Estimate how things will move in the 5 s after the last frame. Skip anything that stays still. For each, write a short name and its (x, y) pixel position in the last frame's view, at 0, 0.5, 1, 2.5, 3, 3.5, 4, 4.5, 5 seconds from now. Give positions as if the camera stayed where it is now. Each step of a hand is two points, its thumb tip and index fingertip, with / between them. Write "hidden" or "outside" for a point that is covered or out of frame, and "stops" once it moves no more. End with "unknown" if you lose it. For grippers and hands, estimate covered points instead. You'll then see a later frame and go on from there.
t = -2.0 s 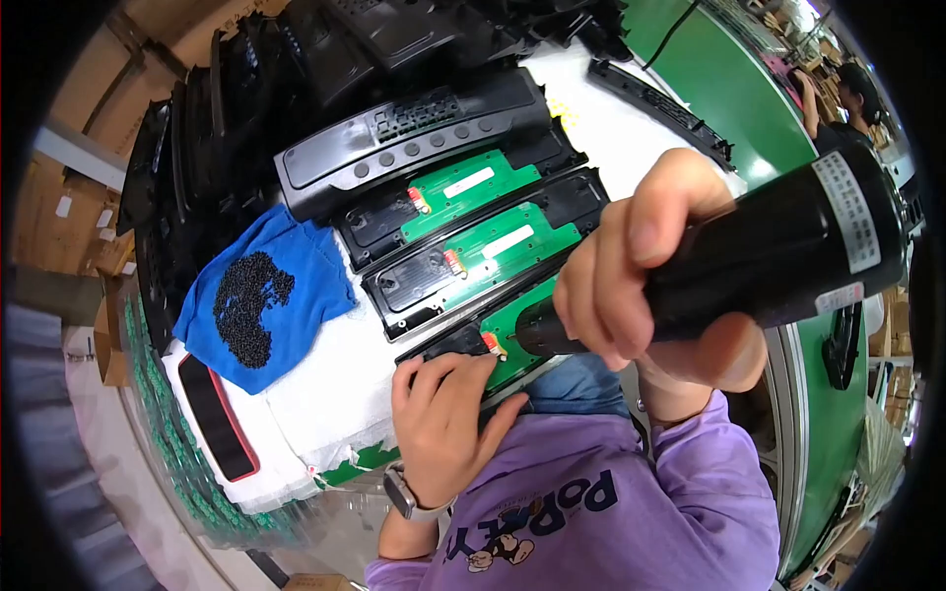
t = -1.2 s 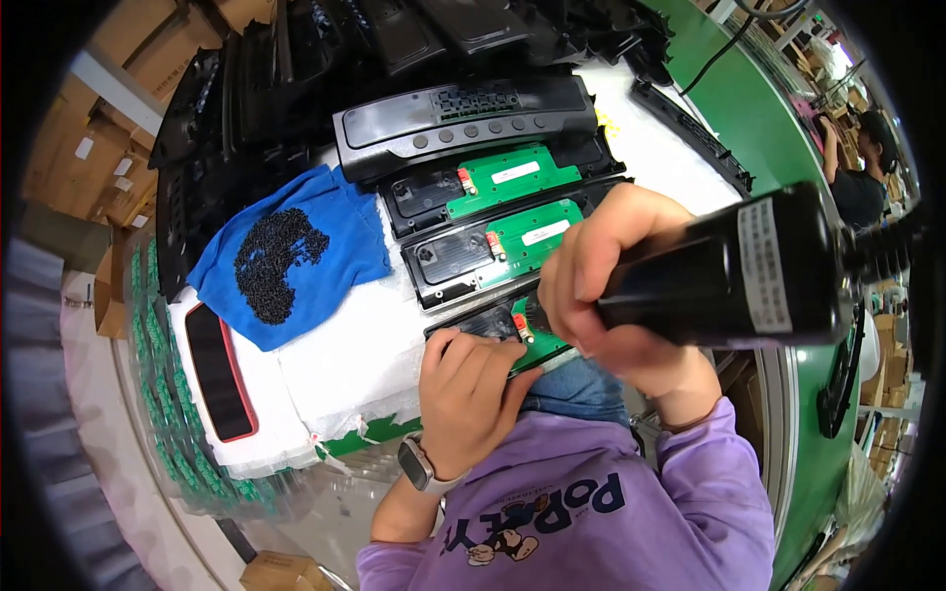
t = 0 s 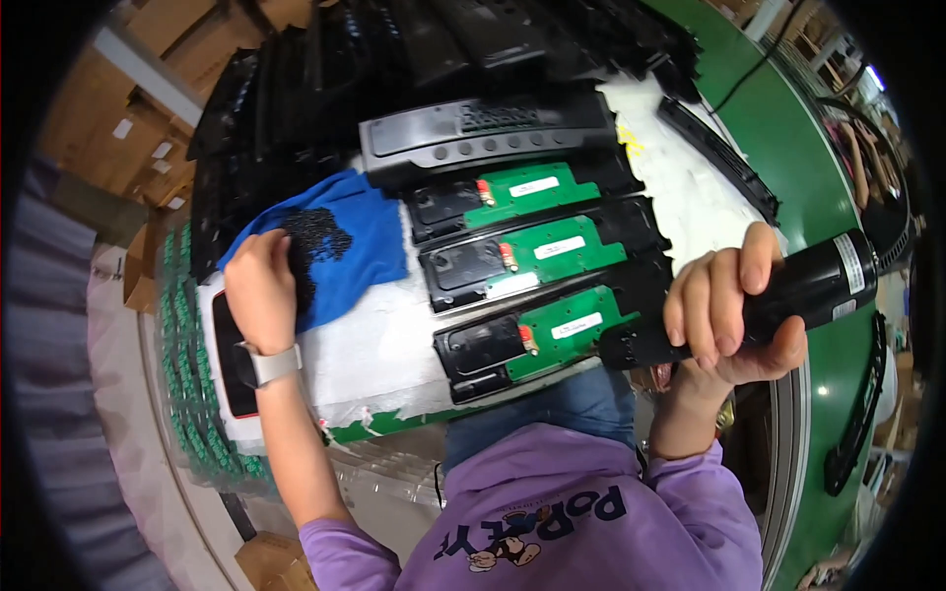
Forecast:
black electric screwdriver: (746, 306) (756, 290) (764, 234) (807, 446) (805, 442) (814, 416) (773, 411) (753, 384) (702, 381)
left hand: (280, 240)/(279, 232) (347, 226)/(367, 219) (412, 273)/(410, 278) (482, 329)/(491, 316) (464, 320)/(473, 310) unknown
right hand: (811, 349)/(758, 276) (842, 327)/(788, 242) (750, 217)/(701, 203) (771, 533)/(725, 496) (765, 533)/(721, 494) (789, 491)/(739, 460) (795, 429)/(764, 372) (771, 426)/(739, 324) (672, 424)/(669, 311)

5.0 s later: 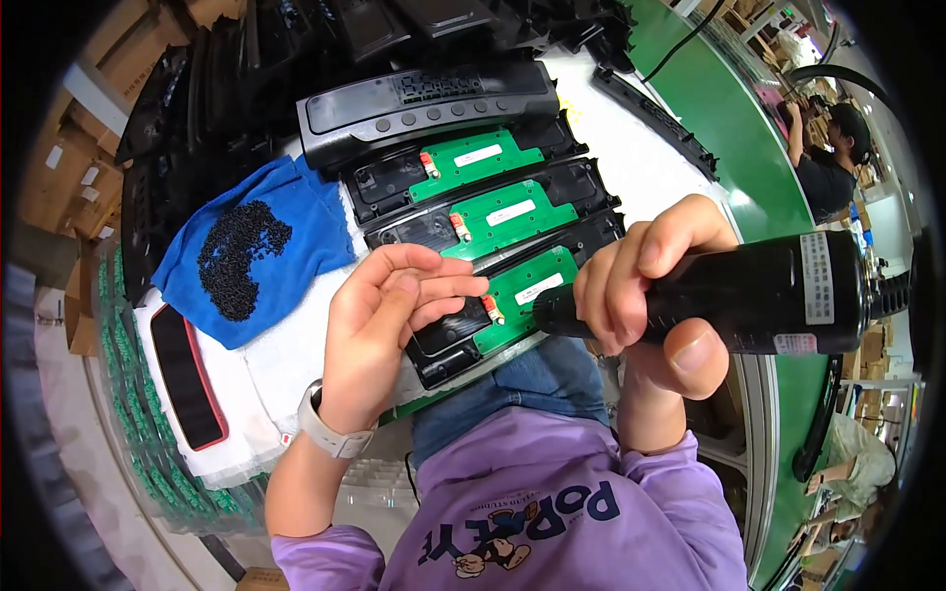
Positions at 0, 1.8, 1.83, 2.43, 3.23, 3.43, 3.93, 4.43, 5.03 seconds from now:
black electric screwdriver: (709, 298) (686, 262) (687, 262) (697, 329) (699, 378) (701, 384) (701, 260) (678, 259) (676, 267)
left hand: (416, 265)/(439, 257) (474, 344)/(476, 308) (475, 340)/(474, 299) (402, 267)/(425, 265) (440, 283)/(449, 284) (447, 287)/(457, 290) (449, 298)/(446, 288) (465, 324)/(458, 315) (465, 329)/(461, 323)
right hand: (696, 342)/(656, 240) (796, 241)/(737, 178) (799, 240)/(742, 179) (727, 406)/(702, 299) (638, 446)/(648, 377) (634, 442)/(641, 373) (818, 269)/(774, 206) (808, 269)/(755, 202) (807, 269)/(751, 199)

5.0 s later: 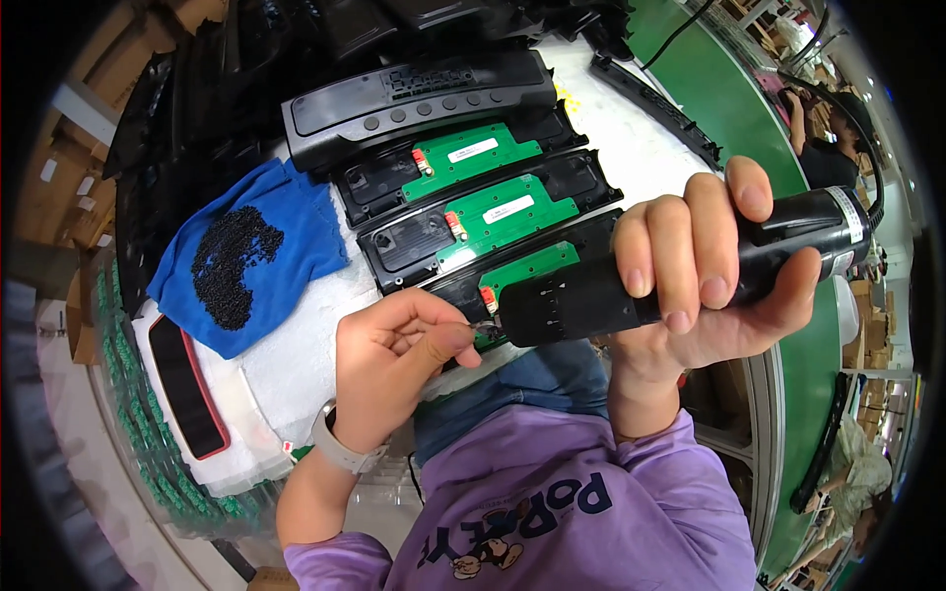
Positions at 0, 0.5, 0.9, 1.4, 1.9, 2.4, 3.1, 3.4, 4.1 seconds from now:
black electric screwdriver: (683, 272) (688, 322) (647, 407) (626, 411) (709, 286) (732, 297) (755, 300) (789, 268) (791, 283)
left hand: (463, 333)/(459, 326) (347, 279)/(340, 249) (411, 270)/(439, 270) (420, 282)/(446, 276) (421, 293)/(434, 296) (494, 360)/(485, 347) (524, 371)/(516, 353) (538, 374)/(521, 305) (506, 347)/(520, 307)
right hand: (820, 275)/(764, 200) (675, 396)/(622, 262) (557, 470)/(568, 394) (564, 489)/(551, 381) (811, 322)/(764, 246) (833, 309)/(805, 260) (839, 333)/(804, 264) (828, 305)/(792, 234) (749, 312)/(739, 244)

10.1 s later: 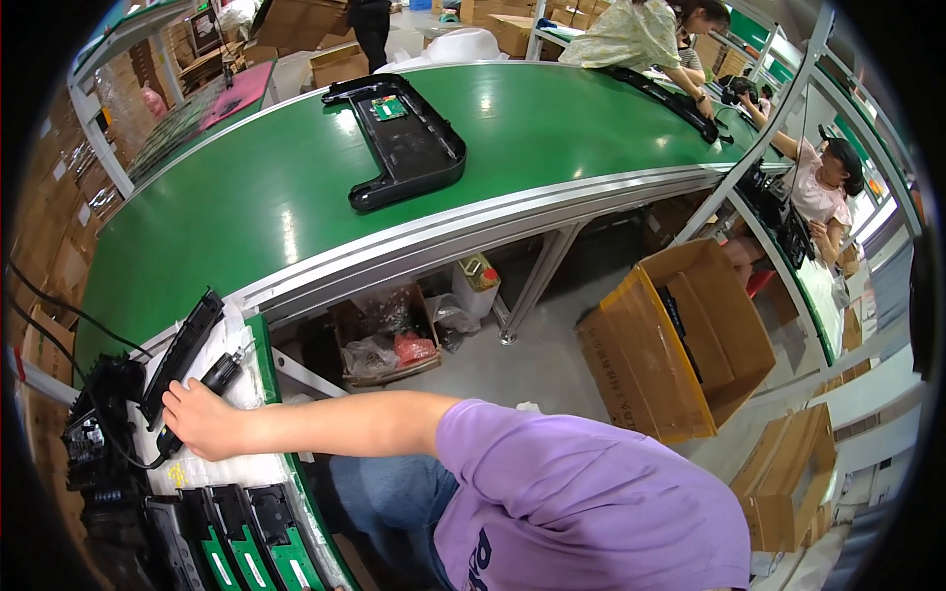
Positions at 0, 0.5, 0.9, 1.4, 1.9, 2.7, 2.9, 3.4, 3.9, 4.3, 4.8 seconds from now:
black button panel with green circuit board: (290, 558) (290, 558) (290, 558) (290, 558) (290, 558) (330, 570) (329, 573) (263, 582) (269, 576) (265, 571) (229, 579)
left hand: (340, 588)/outside (339, 589)/outside (340, 590)/outside outside outside outside outside outside outside outside outside
right hand: (193, 441)/(180, 415) (193, 441)/(179, 414) (194, 441)/(180, 416) (191, 442)/(182, 423) (195, 425)/(170, 406) (309, 482)/(269, 478) (305, 485)/(267, 480) (225, 491)/(228, 472) (232, 521)/(214, 484) (233, 515)/(205, 482) (195, 528)/(173, 490)

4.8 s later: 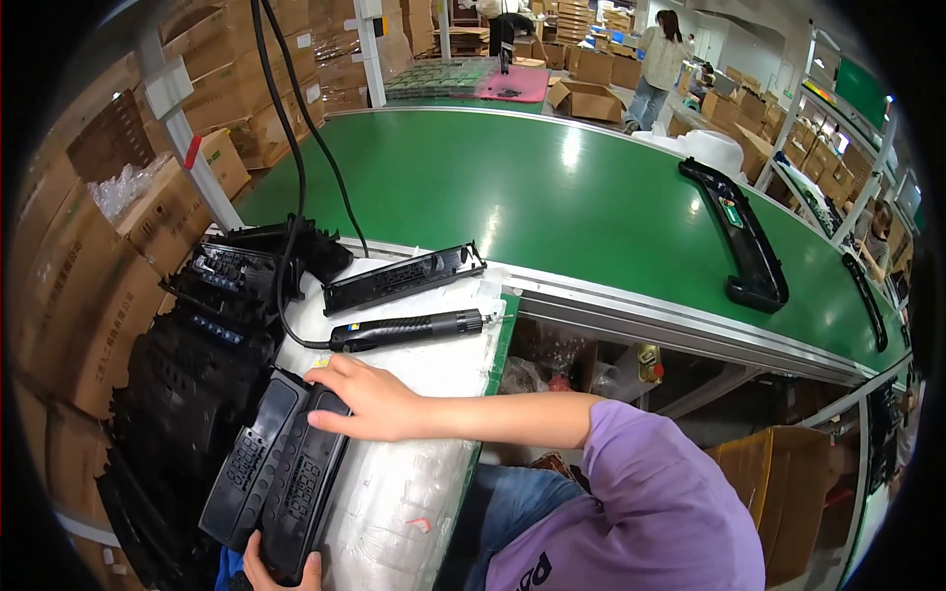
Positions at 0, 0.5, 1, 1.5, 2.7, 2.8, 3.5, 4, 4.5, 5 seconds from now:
right hand: (319, 423)/(316, 377) (332, 443)/(310, 374) (344, 456)/(306, 383) (336, 436)/(316, 386) (341, 435)/(330, 404) (339, 434)/(331, 406) (337, 429)/(331, 405) (336, 428)/(319, 381) (334, 427)/(321, 393) (336, 436)/(319, 400)

